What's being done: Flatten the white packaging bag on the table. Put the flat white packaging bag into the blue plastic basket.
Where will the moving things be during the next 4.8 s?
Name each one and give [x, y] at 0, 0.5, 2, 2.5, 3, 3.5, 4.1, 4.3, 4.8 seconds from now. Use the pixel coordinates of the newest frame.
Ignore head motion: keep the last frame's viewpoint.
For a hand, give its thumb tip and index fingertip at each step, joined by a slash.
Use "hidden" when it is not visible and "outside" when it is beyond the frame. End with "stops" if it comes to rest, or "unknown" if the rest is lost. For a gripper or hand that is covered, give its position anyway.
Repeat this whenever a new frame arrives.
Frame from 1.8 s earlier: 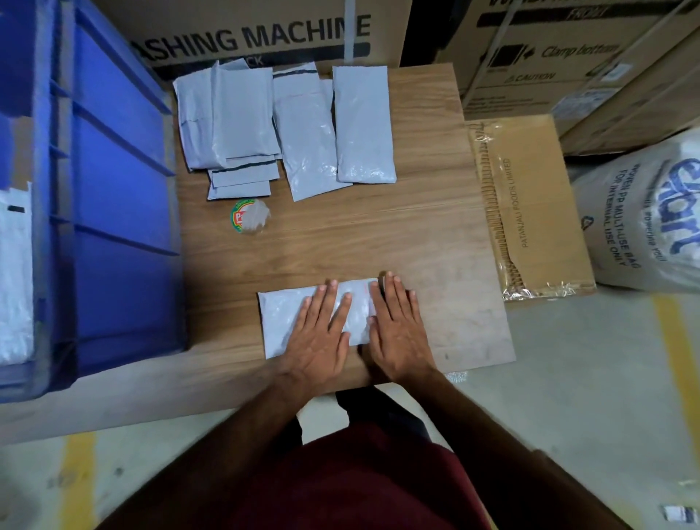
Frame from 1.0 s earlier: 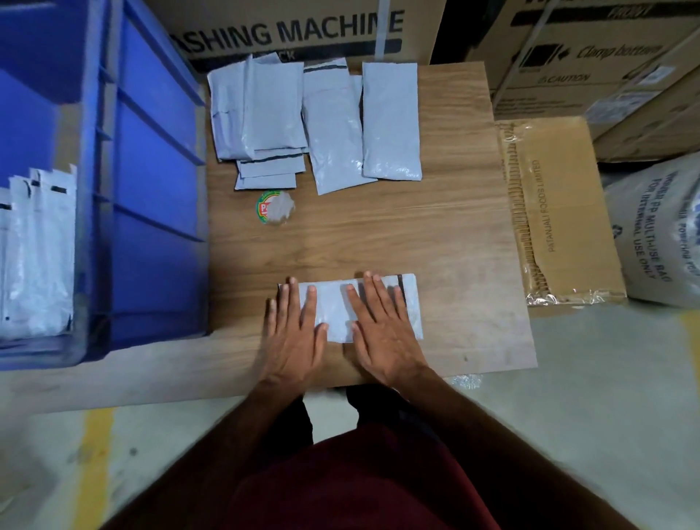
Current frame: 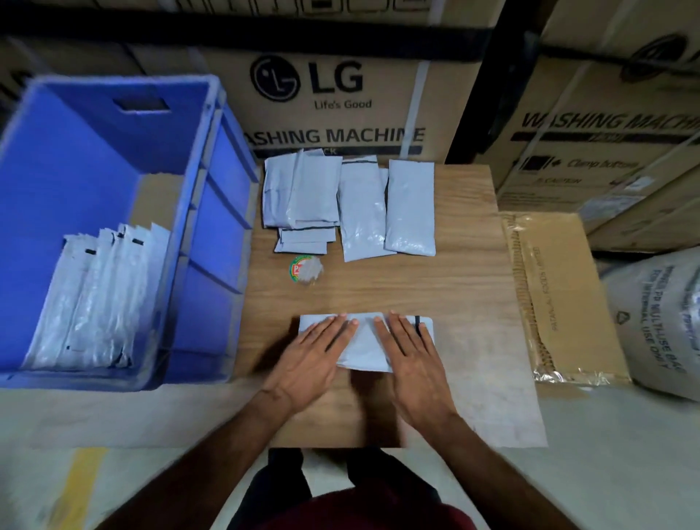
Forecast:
white packaging bag: [366, 341] [285, 235] [149, 302] [142, 300] [117, 258] hidden hidden hidden hidden
left hand: [332, 361]/[349, 322] [236, 255]/[271, 212] [147, 269]/[183, 274] [128, 278]/[183, 278] [95, 242]/[148, 225] [94, 206]/[123, 168] [334, 217]/[337, 181] [337, 223]/[348, 190] [335, 196]/[369, 172]
right hand: [396, 372]/[380, 320] [353, 269]/[326, 218] [117, 331]/[177, 298] [116, 326]/[172, 305] [86, 299]/[144, 256] [174, 231]/[173, 169] [360, 271]/[372, 228] [349, 239]/[365, 214] [353, 228]/[376, 204]

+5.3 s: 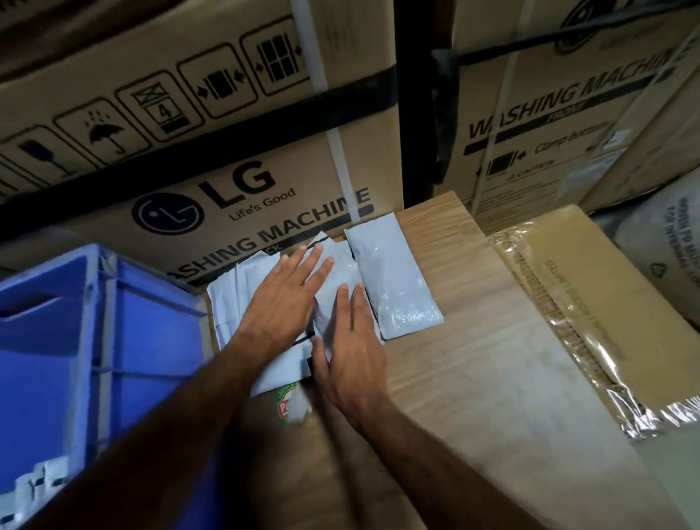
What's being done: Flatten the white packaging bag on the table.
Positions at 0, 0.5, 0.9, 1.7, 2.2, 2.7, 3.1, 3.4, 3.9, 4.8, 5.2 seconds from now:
white packaging bag: [338, 284] [356, 407] [396, 516] [396, 517] [395, 519] [401, 517] [397, 522] [397, 522] [400, 527] outside outside
left hand: [298, 297]/[322, 258] [316, 453]/[318, 396] outside/[369, 523] outside/[351, 500] outside/[386, 485] outside/[425, 478] outside/[383, 490] outside/[361, 494] outside/[336, 507] outside outside/[348, 494]
right hand: [319, 338]/[348, 293] [392, 446]/[365, 385] outside/[421, 484] outside/[392, 488] [444, 522]/[428, 465] [477, 510]/[465, 454] outside/[425, 475] outside/[408, 484] outside/[364, 508] outside/[404, 497] outside/[406, 478]

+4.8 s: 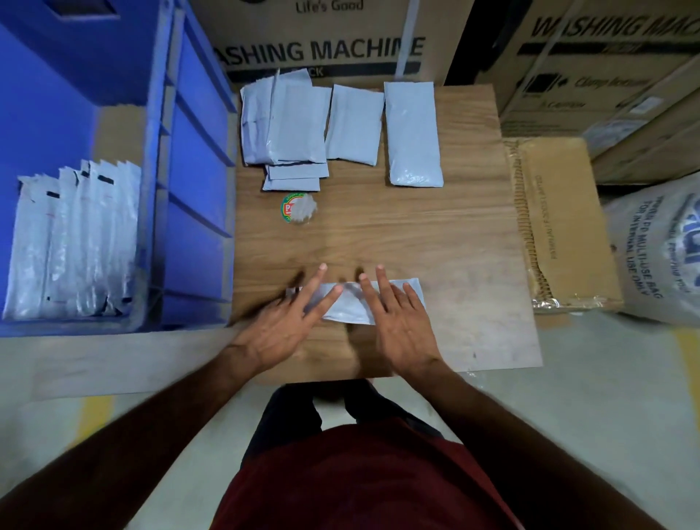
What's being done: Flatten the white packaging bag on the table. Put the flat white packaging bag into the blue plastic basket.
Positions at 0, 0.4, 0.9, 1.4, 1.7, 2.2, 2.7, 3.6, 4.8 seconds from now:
white packaging bag: [355, 303] [349, 308] [349, 306] [352, 308] [353, 308] [351, 309] [353, 311] [352, 306] [135, 142]
left hand: [306, 320]/[336, 279] [309, 304]/[333, 257] [324, 317]/[318, 284] [349, 325]/[346, 288] [370, 328]/[372, 290] [348, 324]/[344, 289] [335, 324]/[334, 290] [323, 330]/[316, 294] [14, 171]/[93, 110]
right hand: [385, 320]/[369, 278] [396, 312]/[375, 266] [353, 318]/[352, 285] [376, 316]/[374, 284] [400, 316]/[404, 283] [373, 315]/[375, 282] [353, 321]/[351, 288] [379, 327]/[370, 292] [229, 199]/[187, 148]

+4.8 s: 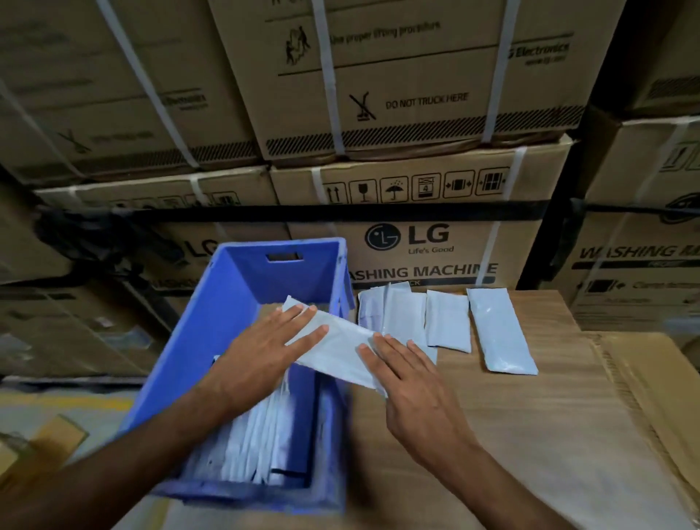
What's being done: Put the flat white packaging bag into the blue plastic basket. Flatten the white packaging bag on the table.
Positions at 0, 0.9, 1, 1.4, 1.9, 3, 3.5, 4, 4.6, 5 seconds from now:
white packaging bag: [337, 346] [291, 395] [288, 403] [280, 409] [281, 404] hidden hidden hidden hidden hidden
white packaging bag: [501, 331] [501, 331] [501, 331] [501, 331] [501, 331] [501, 331] [502, 324] [499, 344] [469, 495] [465, 498]
left hand: [258, 362]/[314, 326] [293, 365]/[310, 374] [290, 373]/[306, 383] [277, 386]/[298, 390] [277, 377]/[307, 377] [440, 328]/[444, 296] [471, 322]/[489, 298] [478, 336]/[484, 313] [456, 529]/[441, 477] [449, 505]/[435, 465]
right hand: [398, 389]/[368, 351] [264, 438]/[309, 414] [266, 439]/[309, 412] [259, 435]/[302, 425] [259, 431]/[302, 419] [466, 364]/[472, 325] [489, 358]/[504, 338] [518, 377]/[518, 341] outside/[493, 476] [476, 511]/[468, 466]

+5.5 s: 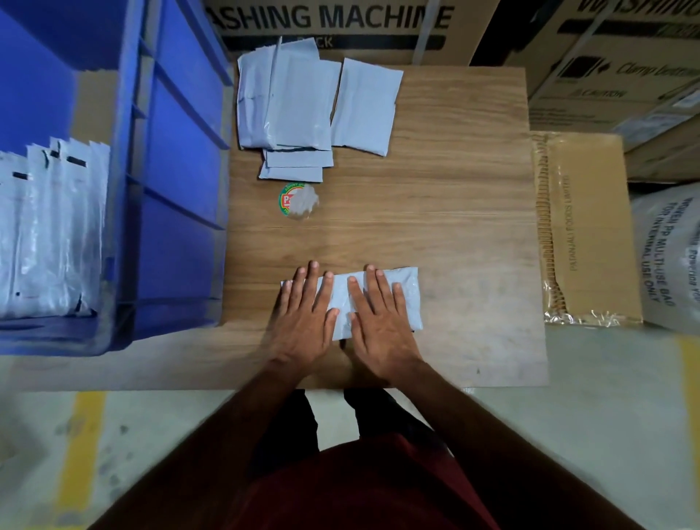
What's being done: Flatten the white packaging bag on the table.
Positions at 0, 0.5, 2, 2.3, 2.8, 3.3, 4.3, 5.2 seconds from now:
left hand: [330, 309]/[323, 274] [355, 318]/[351, 281] [312, 326]/[299, 290] [321, 332]/[304, 291] [320, 327]/[331, 290] [298, 313]/[312, 263] [355, 329]/[352, 289] [352, 324]/[347, 285]
right hand: [356, 314]/[357, 278] [380, 311]/[379, 275] [338, 328]/[331, 288] [340, 327]/[332, 289] [384, 322]/[366, 279] [388, 318]/[369, 273] [383, 318]/[384, 282] [380, 320]/[386, 284]

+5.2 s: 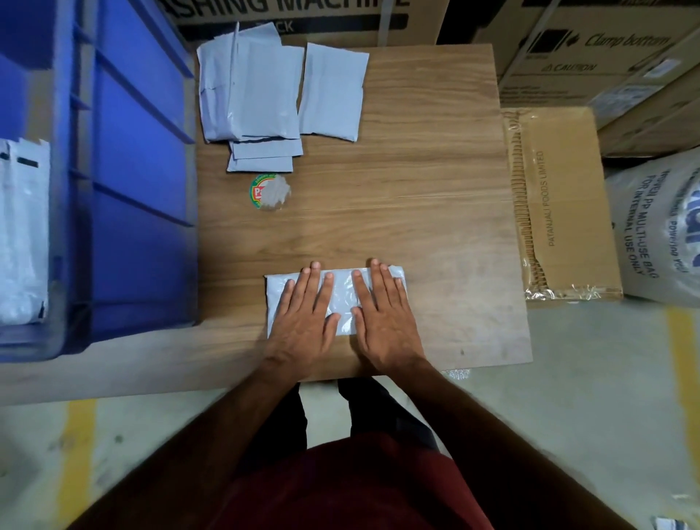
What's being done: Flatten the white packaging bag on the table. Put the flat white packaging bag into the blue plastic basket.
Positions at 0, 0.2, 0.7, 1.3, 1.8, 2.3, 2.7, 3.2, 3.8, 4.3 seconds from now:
white packaging bag: [337, 303] [338, 302] [334, 304] [341, 303] [351, 265] [288, 151] outside outside [82, 232] [74, 236]
left hand: [332, 313]/[325, 275] [317, 313]/[307, 276] [295, 318]/[284, 279] [303, 322]/[299, 288] [297, 294]/[323, 260] [207, 214]/[248, 148] outside outside [60, 194]/[124, 198] [54, 186]/[98, 195]
right hand: [360, 308]/[364, 271] [345, 315]/[343, 274] [321, 320]/[314, 280] [352, 338]/[355, 288] [391, 284]/[369, 244] [356, 183]/[322, 119] [60, 148]/[12, 53] outside/[4, 170] [52, 272]/[96, 270] [24, 270]/[108, 242]

